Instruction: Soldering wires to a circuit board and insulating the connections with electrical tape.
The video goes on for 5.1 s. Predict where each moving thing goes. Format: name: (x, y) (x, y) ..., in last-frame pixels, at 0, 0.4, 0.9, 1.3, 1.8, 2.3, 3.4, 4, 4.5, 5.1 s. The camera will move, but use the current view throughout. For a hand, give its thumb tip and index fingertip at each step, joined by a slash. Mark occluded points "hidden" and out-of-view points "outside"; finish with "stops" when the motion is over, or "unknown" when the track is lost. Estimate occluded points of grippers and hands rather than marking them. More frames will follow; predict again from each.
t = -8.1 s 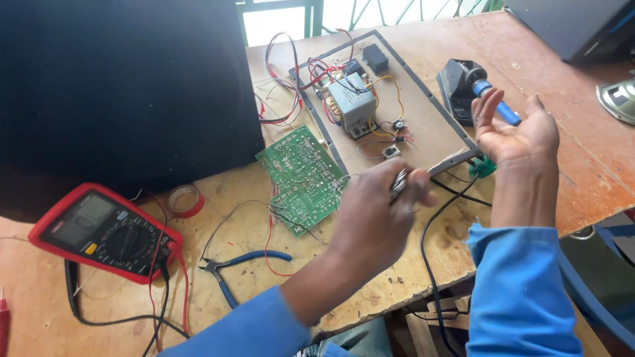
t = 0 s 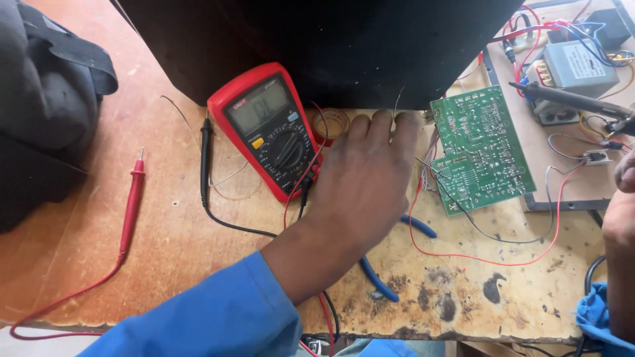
blue-handled soldering iron: (610, 109) outside (621, 123) (629, 123) outside outside outside outside stops
green circuit board: (480, 149) (480, 149) (481, 152) (486, 153) (480, 153) (491, 152) (478, 156) (483, 151) (501, 141) (503, 144)
thin black wire: (481, 232) (481, 232) (488, 232) (493, 212) (496, 197) (554, 217) (529, 235) (567, 229) hidden hidden
left hand: (388, 151)/(405, 122) (417, 171)/(442, 157) (444, 167)/(445, 166) (440, 159)/(439, 163) (435, 144)/(430, 148) (463, 148)/(463, 152) (447, 170)/(431, 138) (462, 173)/(447, 134) (450, 142)/(456, 141) (468, 123)/(449, 145)
right hand: (634, 177)/(631, 188) outside outside unknown

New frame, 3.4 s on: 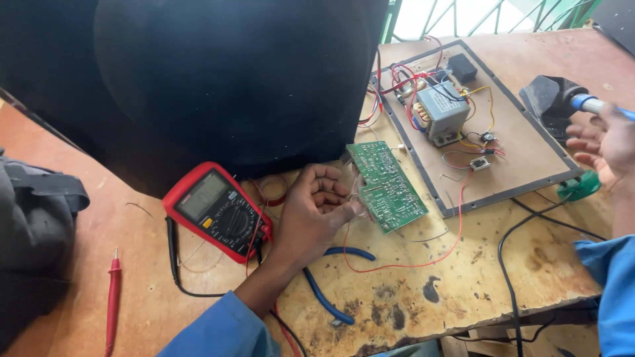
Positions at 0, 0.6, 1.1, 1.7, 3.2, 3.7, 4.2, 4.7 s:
blue-handled soldering iron: (593, 105) (569, 110) stops
green circuit board: (386, 185) (387, 181) (394, 171) (396, 173) (390, 171) (392, 170) (395, 168) (395, 166)
thin black wire: (422, 240) (439, 229) hidden hidden hidden hidden hidden hidden
left hand: (359, 204)/(343, 182) (369, 204)/(353, 177) (359, 181)/(367, 178) (369, 164)/(360, 183) (370, 175)/(381, 169) (365, 177)/(368, 182) (369, 167)/(363, 175) (362, 196)/(331, 193)
right hand: (609, 101)/(587, 115) (429, 231)/(445, 181) (421, 181)/(425, 185) (430, 179)/(434, 192) (422, 187)/(426, 196) (425, 187)/(430, 193) (431, 185)/(435, 192) (433, 181)/(437, 189)

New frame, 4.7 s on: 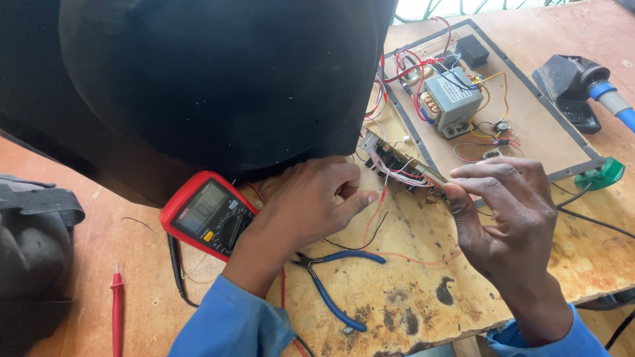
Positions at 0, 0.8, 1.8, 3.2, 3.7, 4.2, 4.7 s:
green circuit board: (405, 166) (397, 177) (396, 175) (393, 181) (389, 178) stops
thin black wire: hidden hidden hidden (413, 218) (408, 227) (389, 207) (389, 201)
left hand: (370, 198)/(337, 196) (365, 185)/(327, 195) (375, 210)/(373, 194) (367, 205)/(372, 186) (369, 205)/(371, 209) (375, 205)/(378, 198) (372, 196)/(374, 200)
right hand: (448, 182)/(451, 190) (408, 225)/(423, 225) (417, 210)/(429, 214) (396, 229)/(419, 215) (373, 216)/(382, 213) (388, 210)/(393, 207) (393, 201)/(396, 201)

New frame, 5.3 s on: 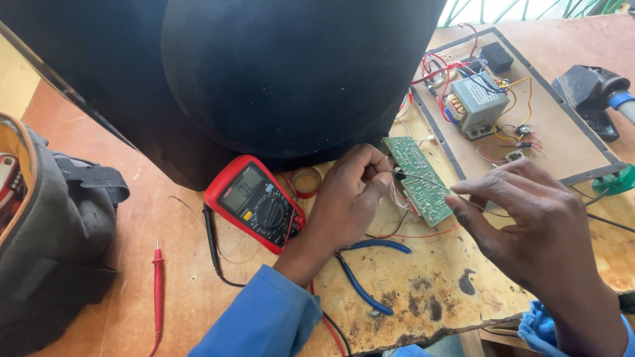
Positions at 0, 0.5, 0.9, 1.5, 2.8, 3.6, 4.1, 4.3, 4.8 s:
roll of red electrical tape: (306, 181) (321, 188) (337, 194) (369, 207) (371, 231) (384, 229) (376, 231) (377, 226) (365, 203)
thin black wire: (437, 185) (501, 225) stops
left hand: (385, 177)/(381, 181) (326, 192)/(334, 170) (311, 186)/(324, 182) (369, 214)/(374, 197) (347, 231)/(376, 227) (360, 244)/(386, 225) (354, 239)/(385, 227) (350, 237)/(385, 217) (355, 228)/(374, 204)
right hand: (447, 203)/(455, 193) (461, 215)/(479, 199) (387, 268)/(408, 276) (374, 224)/(374, 176) (373, 243)/(378, 208) (380, 230)/(395, 202) (381, 239)/(394, 210) (384, 237)/(402, 201) (374, 224)/(398, 223)

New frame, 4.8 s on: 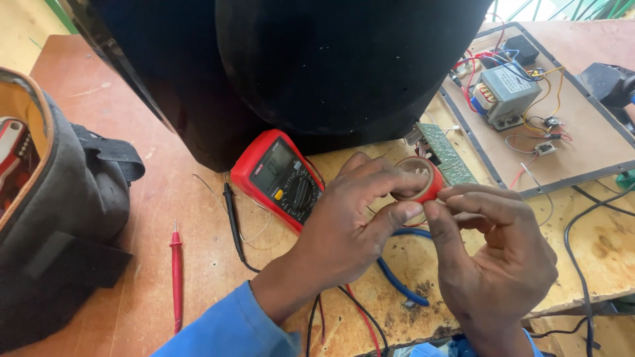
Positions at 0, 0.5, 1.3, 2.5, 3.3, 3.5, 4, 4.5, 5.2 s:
roll of red electrical tape: (418, 181) (416, 183) (412, 177) (388, 184) (371, 194) (318, 162) (135, 90) (187, 112) (282, 173)
pink-handled scissors: hidden hidden hidden hidden outside outside outside outside (447, 130)
left hand: (418, 204)/(429, 182) (414, 208)/(430, 185) (412, 203)/(427, 181) (420, 194)/(415, 162) (389, 183)/(403, 169) (331, 140)/(348, 130) (123, 70)/(123, 38) (179, 86)/(195, 54) (315, 173)/(310, 94)
right hand: (428, 204)/(457, 203) (431, 204)/(460, 207) (435, 195)/(442, 191) (451, 181)/(438, 189) (432, 167)/(444, 185) (419, 170)/(437, 191) (153, 209)/(160, 202) outside (481, 116)/(456, 115)

